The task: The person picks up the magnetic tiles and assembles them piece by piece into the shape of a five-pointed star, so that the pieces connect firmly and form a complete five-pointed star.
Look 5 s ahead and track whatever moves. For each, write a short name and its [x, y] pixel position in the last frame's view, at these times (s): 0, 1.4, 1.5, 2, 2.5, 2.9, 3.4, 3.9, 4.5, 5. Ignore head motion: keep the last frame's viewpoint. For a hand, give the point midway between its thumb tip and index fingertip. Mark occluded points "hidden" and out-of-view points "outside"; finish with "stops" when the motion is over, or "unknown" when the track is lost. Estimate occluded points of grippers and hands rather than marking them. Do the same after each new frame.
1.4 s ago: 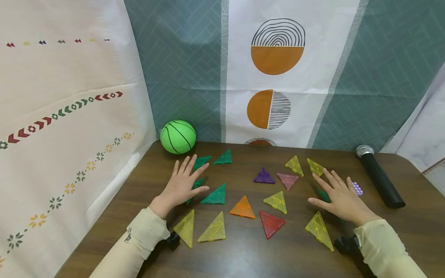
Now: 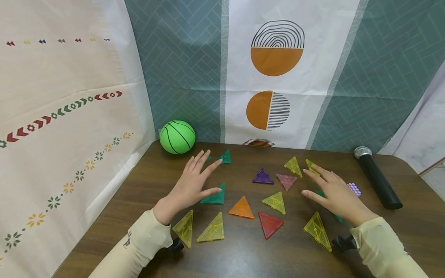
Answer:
orange triangle tile: [242, 209] [242, 209] [246, 211] [246, 211] [247, 216] [249, 220] [249, 220] [250, 217] [252, 213] [250, 211]
red triangle tile: [270, 224] [270, 224] [268, 224] [268, 223] [267, 222] [263, 222] [260, 223] [263, 223] stops
left hand: [219, 176] [249, 210] [249, 212] [247, 218] [249, 227] [250, 229] [253, 228] stops
right hand: [302, 182] [263, 217] [263, 221] [262, 226] [262, 223] [258, 223] [256, 224] [270, 206] [275, 206] [276, 212]

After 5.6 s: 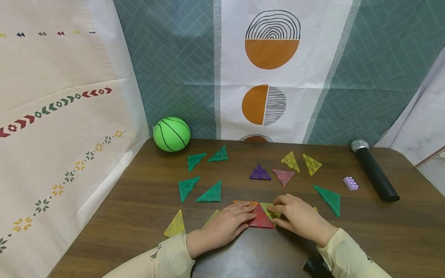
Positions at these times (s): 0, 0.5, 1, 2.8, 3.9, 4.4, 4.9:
pink triangle tile: [284, 176] [284, 176] [281, 176] [282, 184] [270, 195] stops
right hand: [269, 215] [270, 212] [278, 185] [279, 187] [266, 196] [266, 199] [266, 209]

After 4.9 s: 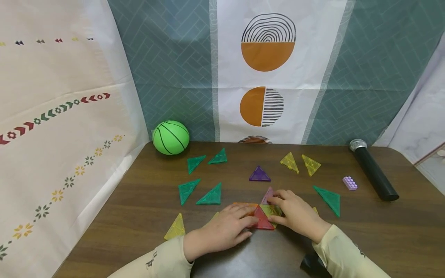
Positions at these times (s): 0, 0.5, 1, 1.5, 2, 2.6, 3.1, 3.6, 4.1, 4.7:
purple triangle tile: [259, 175] [259, 175] [259, 175] [263, 176] [263, 176] [258, 176] [255, 179] [252, 182] [251, 186] [249, 191]
left hand: [254, 227] [249, 204] [255, 189] [260, 186] [259, 186] [255, 188] [251, 191] [249, 194] [248, 197] [245, 202]

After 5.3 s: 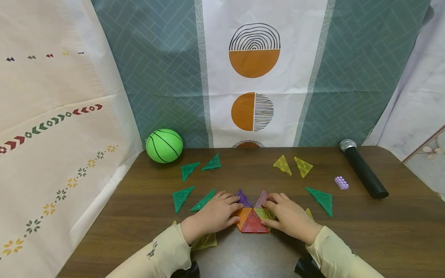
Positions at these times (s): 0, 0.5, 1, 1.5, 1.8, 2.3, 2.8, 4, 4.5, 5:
yellow right triangle tile: [309, 213] [309, 213] [309, 213] [309, 213] [309, 213] [309, 213] [309, 213] [310, 226] [307, 224] [303, 220]
left hand: [240, 213] [243, 220] [242, 220] [242, 219] [243, 219] [256, 212] [279, 205] [308, 228] [304, 225] [299, 221]
right hand: [260, 214] [260, 215] [260, 215] [259, 215] [259, 214] [271, 201] [288, 190] [316, 201] [316, 203] [313, 208]

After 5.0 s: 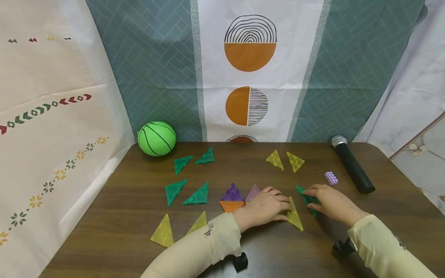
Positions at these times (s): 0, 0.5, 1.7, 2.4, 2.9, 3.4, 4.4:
green right triangle tile: [307, 199] [304, 205] [301, 211] stops
yellow right triangle tile: [275, 159] [275, 159] [275, 159] [277, 160] [277, 159] [276, 160] [272, 171]
yellow right triangle tile: [295, 161] [295, 161] [295, 161] [295, 161] [294, 161] [293, 161] [290, 169]
left hand: [289, 215] [287, 213] [279, 185] [275, 169] [277, 170] [275, 171] [272, 184]
right hand: [304, 202] [301, 208] [294, 191] [294, 165] [293, 164] [292, 164] [288, 173]

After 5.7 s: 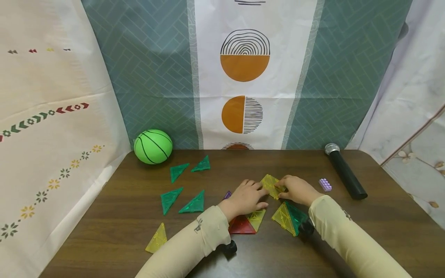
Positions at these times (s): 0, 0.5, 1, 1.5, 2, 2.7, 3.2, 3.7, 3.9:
left hand: [267, 199] [266, 197] [248, 183] [220, 170] [194, 169] [176, 175] stops
right hand: [275, 192] [274, 189] [263, 176] [241, 167] [222, 163] [204, 165] [199, 167] stops

